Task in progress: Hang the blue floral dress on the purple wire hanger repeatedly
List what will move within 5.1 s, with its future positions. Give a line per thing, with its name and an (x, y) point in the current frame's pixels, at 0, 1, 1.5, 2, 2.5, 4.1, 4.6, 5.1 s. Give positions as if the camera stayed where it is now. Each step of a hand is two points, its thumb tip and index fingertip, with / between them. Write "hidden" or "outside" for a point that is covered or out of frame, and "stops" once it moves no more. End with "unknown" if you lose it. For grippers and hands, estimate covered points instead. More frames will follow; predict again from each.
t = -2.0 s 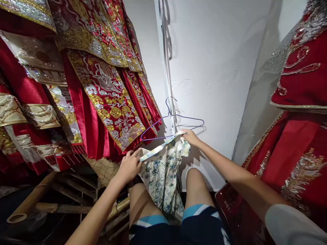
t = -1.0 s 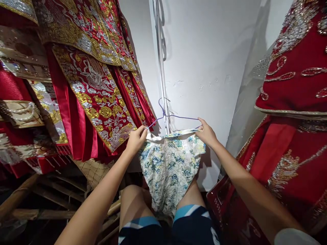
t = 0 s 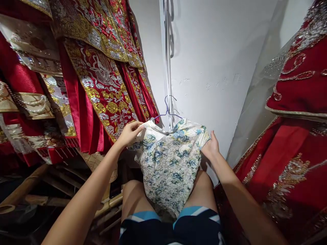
blue floral dress: (170, 162) (133, 200) (173, 153) (172, 158) (166, 157) (170, 159) (163, 155) (172, 165)
purple wire hanger: (170, 117) (140, 158) (168, 110) (168, 121) stops
left hand: (145, 125)/(146, 125) (161, 129)/(166, 128) (158, 160)/(158, 157) (166, 176)/(160, 168) (167, 181)/(163, 169) (171, 129)/(172, 125) (128, 129)/(135, 131) (157, 153)/(160, 154)
right hand: (202, 127)/(193, 131) (193, 138)/(187, 143) (211, 118)/(206, 122) (203, 159)/(203, 160) (173, 167)/(175, 178) (174, 127)/(173, 134) (173, 162)/(173, 169) (169, 172)/(171, 182)

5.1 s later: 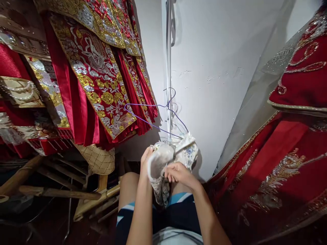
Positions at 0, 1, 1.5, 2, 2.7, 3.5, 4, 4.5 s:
blue floral dress: (169, 160) (169, 194) (176, 171) (157, 151) (153, 153) (166, 159) (178, 149) (170, 155)
purple wire hanger: (161, 116) (161, 116) (161, 116) (161, 116) (170, 114) (171, 115) (172, 107) (168, 109)
left hand: (154, 148)/(157, 149) (166, 180)/(170, 166) (144, 164)/(140, 162) unknown
right hand: (165, 167)/(167, 176) (166, 179)/(163, 173) (192, 142)/(194, 144) (178, 129)/(178, 132) (176, 124)/(174, 129) (194, 133)/(198, 121) unknown

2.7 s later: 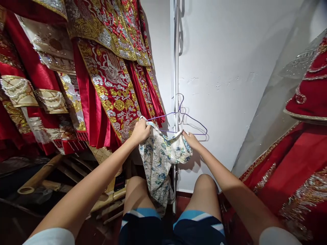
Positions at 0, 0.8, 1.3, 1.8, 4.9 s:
blue floral dress: (159, 158) (172, 165) (184, 156) (176, 161) (168, 159)
purple wire hanger: (176, 120) (178, 122) (178, 113) (175, 115) (169, 122)
left hand: (149, 124)/(147, 126) (156, 120)/(159, 118) (156, 115)/(154, 116) (148, 126)/(144, 130) (150, 164)/(153, 163)
right hand: (183, 130)/(181, 134) (202, 140)/(207, 128) unknown

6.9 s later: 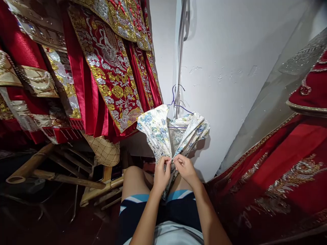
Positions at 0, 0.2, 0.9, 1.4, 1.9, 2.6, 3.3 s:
blue floral dress: (171, 143) (169, 147) (174, 150) (166, 142) (184, 150) (169, 177) (172, 159)
left hand: (170, 161)/(172, 161) (167, 161)/(169, 163) (168, 125)/(170, 119) (141, 105)/(143, 106) (159, 149)/(159, 151) (166, 153)/(163, 142) (147, 150)/(143, 155)
right hand: (173, 160)/(174, 165) (174, 139)/(175, 144) (178, 111)/(177, 113) (178, 134)/(179, 137) (203, 154)/(204, 162) (170, 164)/(169, 161) (192, 130)/(188, 129)

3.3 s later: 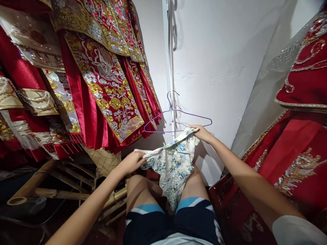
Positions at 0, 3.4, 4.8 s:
blue floral dress: (174, 165) (169, 153) (166, 153)
purple wire hanger: (175, 119) (182, 109) (175, 117)
left hand: (148, 158)/(145, 163) (142, 131)/(157, 135) (158, 168)/(148, 163)
right hand: (191, 134)/(187, 133) (199, 131)/(203, 116) (177, 162)/(179, 170)

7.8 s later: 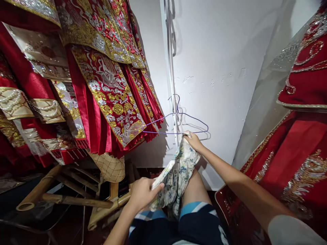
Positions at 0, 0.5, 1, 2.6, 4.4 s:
blue floral dress: (176, 176) (175, 165) (175, 166) (181, 155) hidden
purple wire hanger: (175, 122) (184, 123) (185, 122) (177, 114) hidden
left hand: (161, 184)/(154, 194) (143, 127)/(148, 128) (148, 126)/(150, 127) (158, 125)/(150, 132) unknown
right hand: (184, 135)/(183, 135) (196, 138)/(196, 142) (196, 139)/(201, 144) (220, 122)/(206, 125) unknown

